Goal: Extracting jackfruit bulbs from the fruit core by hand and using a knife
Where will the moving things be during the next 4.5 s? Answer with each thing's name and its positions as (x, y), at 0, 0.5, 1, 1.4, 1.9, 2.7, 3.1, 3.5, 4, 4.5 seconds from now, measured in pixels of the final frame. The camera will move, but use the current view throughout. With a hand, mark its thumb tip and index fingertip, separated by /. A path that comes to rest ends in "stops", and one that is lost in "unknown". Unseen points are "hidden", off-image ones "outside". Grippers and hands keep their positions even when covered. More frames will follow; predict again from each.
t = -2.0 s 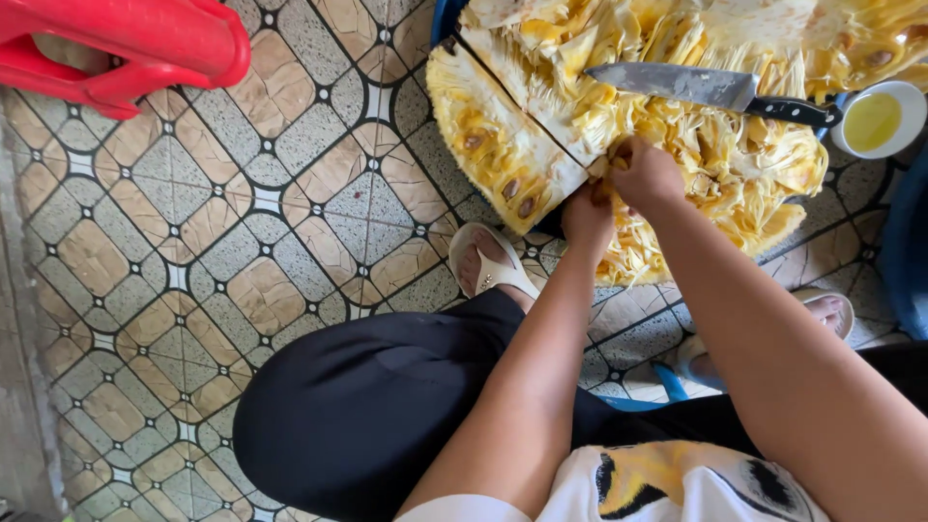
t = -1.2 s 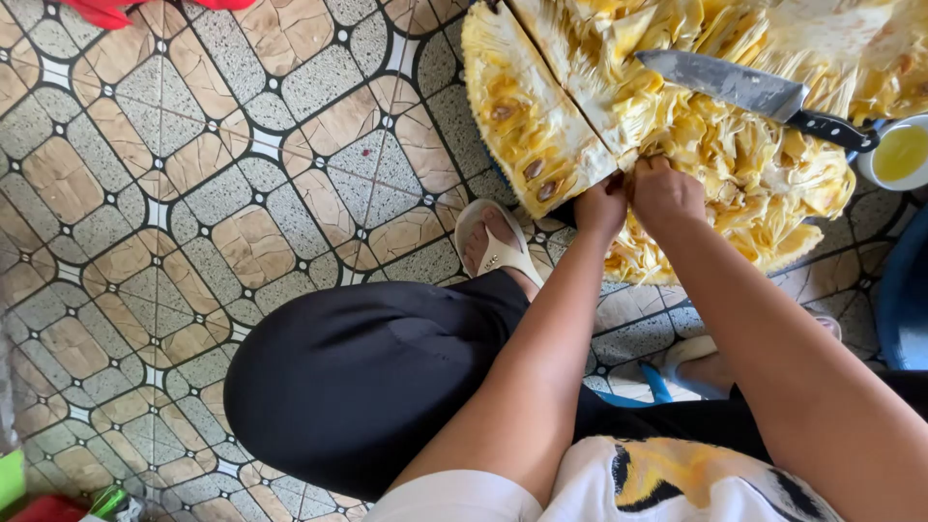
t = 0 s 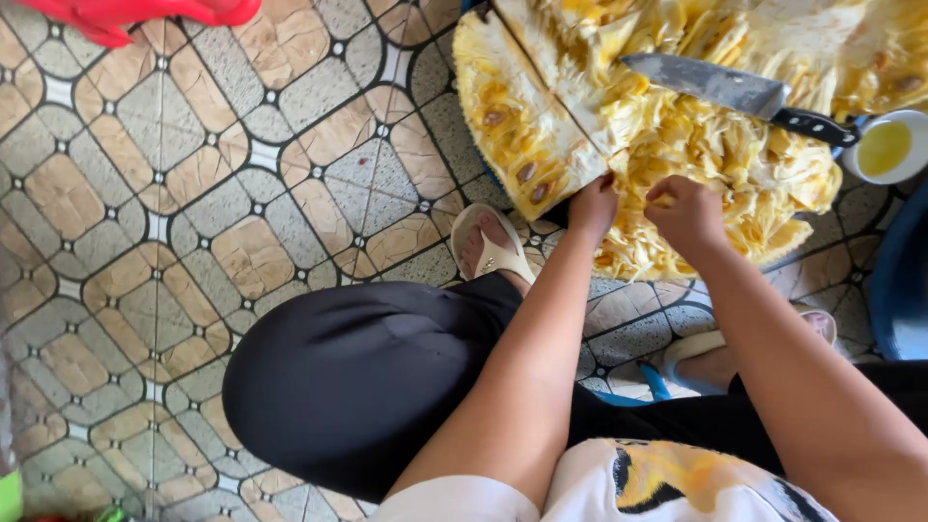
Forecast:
small yellow jackfruit bulb: (661, 202) (845, 186) hidden hidden hidden hidden hidden hidden hidden hidden
left hand: (611, 183)/(614, 176) (614, 185)/(614, 173) (642, 191)/(637, 167) (669, 167)/(674, 139) (660, 160)/(676, 142) (662, 153)/(679, 141) (666, 152)/(669, 152) (677, 152)/(682, 152) (663, 169)/(674, 155) (658, 168)/(669, 159)
right hand: (640, 209)/(648, 202) (873, 179)/(876, 163) (897, 215)/(927, 187) (668, 201)/(686, 165) (683, 212)/(696, 186) (657, 194)/(663, 198) (655, 183)/(663, 190) (666, 208)/(668, 205) (683, 224)/(683, 219) (674, 232)/(672, 223)

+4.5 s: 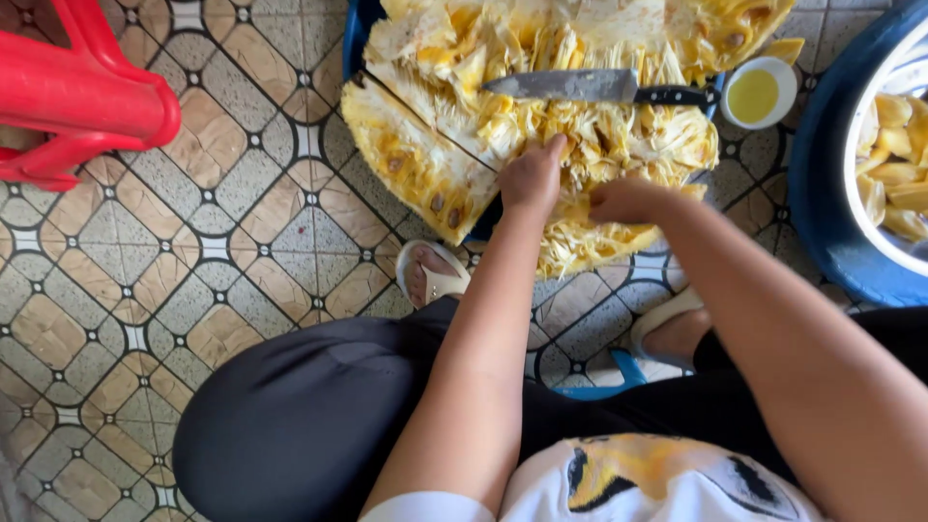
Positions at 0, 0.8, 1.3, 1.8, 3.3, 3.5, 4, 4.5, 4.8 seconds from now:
left hand: (551, 167)/(559, 157) (628, 198)/(618, 209) (588, 198)/(584, 198) (566, 190)/(573, 187) (580, 193)/(570, 196) (573, 204)/(565, 199) (575, 203)/(563, 202) stops
right hand: (585, 219)/(587, 211) (665, 203)/(670, 220) (746, 130)/(751, 118) (599, 186)/(607, 170) (573, 189)/(578, 181) (570, 181)/(577, 187) (571, 186)/(582, 186) (580, 192)/(590, 191) (589, 179)/(591, 184)

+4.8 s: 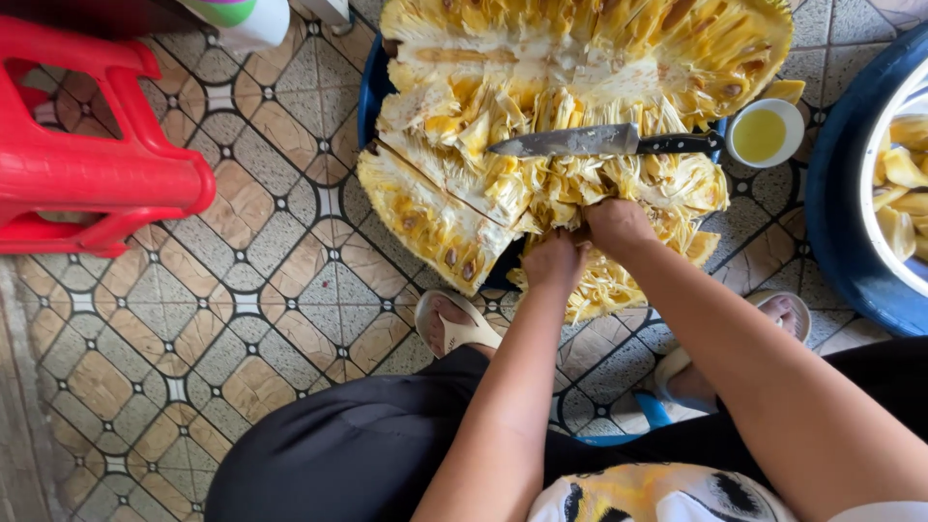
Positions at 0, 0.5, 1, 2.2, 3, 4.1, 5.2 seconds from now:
yellow jackfruit bulb: hidden hidden hidden (683, 233) (622, 251) (623, 281) (594, 280)
left hand: (588, 253)/(569, 249) (566, 250)/(568, 247) (587, 257)/(572, 252) (628, 252)/(618, 227) (643, 265)/(622, 244) (640, 274)/(633, 268) (616, 305)/(607, 274)
right hand: (600, 224)/(603, 229) (602, 236)/(605, 238) (607, 234)/(609, 236) (678, 224)/(690, 205) (645, 241)/(637, 237) (642, 265)/(640, 260) (643, 232)/(642, 227)

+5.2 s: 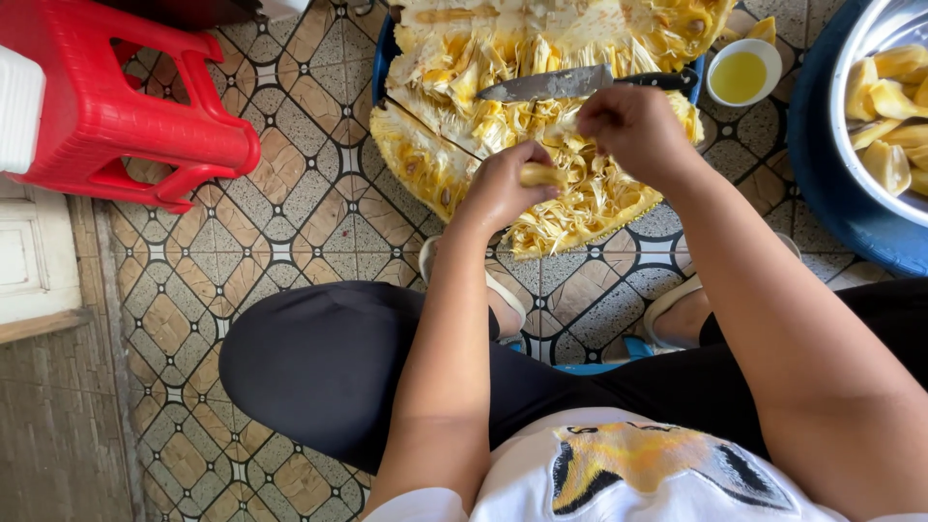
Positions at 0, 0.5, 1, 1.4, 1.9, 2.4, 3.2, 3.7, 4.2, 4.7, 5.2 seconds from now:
yellow jackfruit bulb: (541, 175) (554, 138) (750, 75) hidden hidden hidden hidden hidden hidden hidden hidden
yellow jackfruit bulb: hidden hidden hidden hidden hidden hidden hidden (597, 109) (554, 144) (559, 150) (531, 156)
left hand: (561, 198)/(553, 170) (568, 138)/(548, 106) (539, 149)/(535, 138) (558, 190)/(562, 162) (551, 186)/(560, 177) (559, 182)/(545, 179) (550, 197)/(537, 159) (562, 167)/(548, 168) (549, 133)/(568, 128) (547, 133)/(571, 143) (516, 126)/(552, 134)
right hand: (582, 130)/(580, 124) (564, 129)/(554, 113) (760, 81)/(789, 58) (659, 138)/(645, 117) (570, 173)/(572, 169) (584, 181)/(597, 189) (591, 183)/(601, 187) (582, 96)/(586, 87) (588, 121)/(581, 109) (559, 141)/(566, 118) (613, 115)/(602, 108)

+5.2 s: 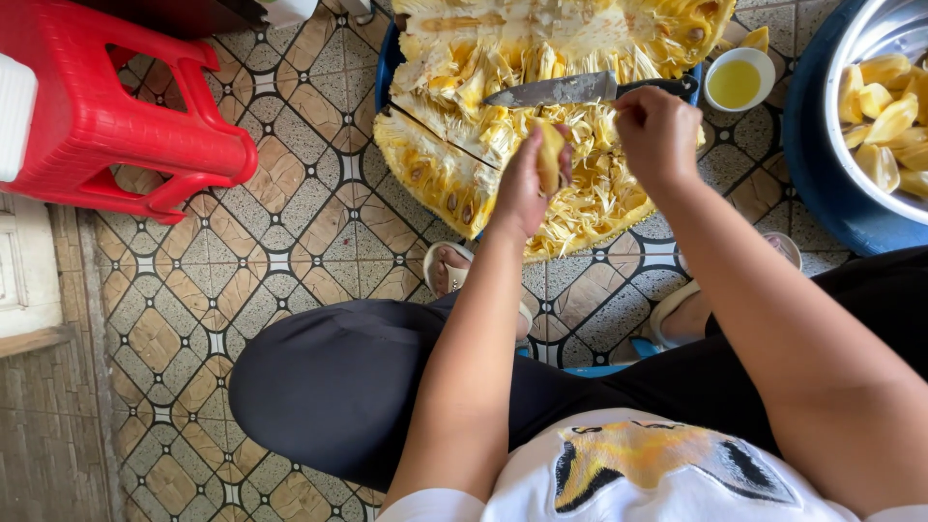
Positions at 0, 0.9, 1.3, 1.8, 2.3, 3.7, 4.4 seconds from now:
yellow jackfruit bulb: (548, 154) (517, 146) (791, 134) hidden hidden hidden hidden
left hand: (535, 124)/(568, 133) (489, 124)/(508, 120) (585, 141)/(582, 136) (605, 178)/(609, 158) (596, 195)/(595, 180) (602, 162)/(594, 174) (609, 187)/(599, 182)
right hand: (623, 116)/(612, 109) (590, 160)/(583, 133) (803, 109)/(804, 112) (619, 178)/(608, 174) (617, 169)/(614, 165) (623, 183)/(632, 178) (624, 175)/(628, 179)

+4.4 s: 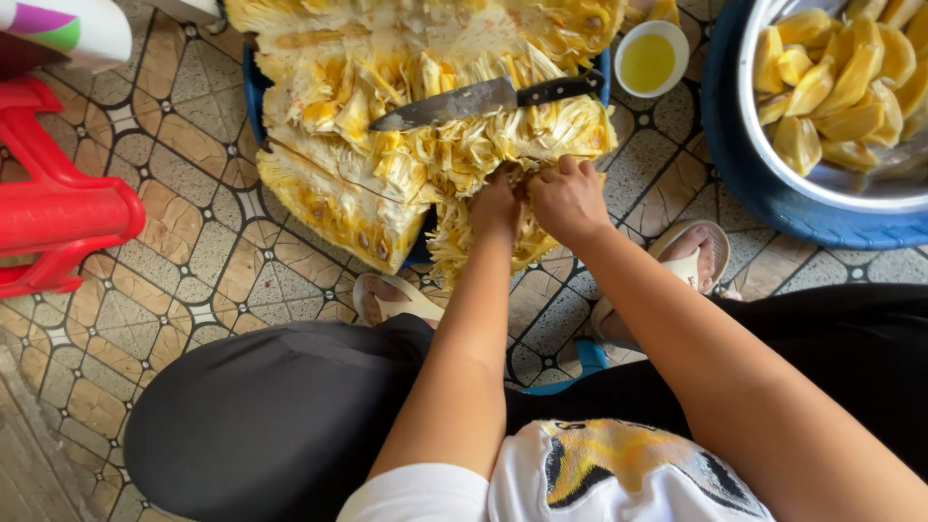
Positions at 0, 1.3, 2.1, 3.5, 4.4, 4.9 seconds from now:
yellow jackfruit bulb: hidden hidden hidden (482, 231) (494, 212) (539, 177)
pale jackfruit fiber strands: hidden hidden hidden hidden (460, 214) (415, 220)
left hand: (524, 202)/(516, 193) (527, 267)/(499, 226) (523, 267)/(497, 231) (447, 223)/(454, 208) (463, 211)/(460, 199) (388, 211)/(404, 203)
right hand: (535, 194)/(540, 198) (516, 192)/(522, 195) (512, 197)/(521, 200) (485, 215)/(475, 199) (486, 222)/(476, 195) (547, 154)/(549, 140)

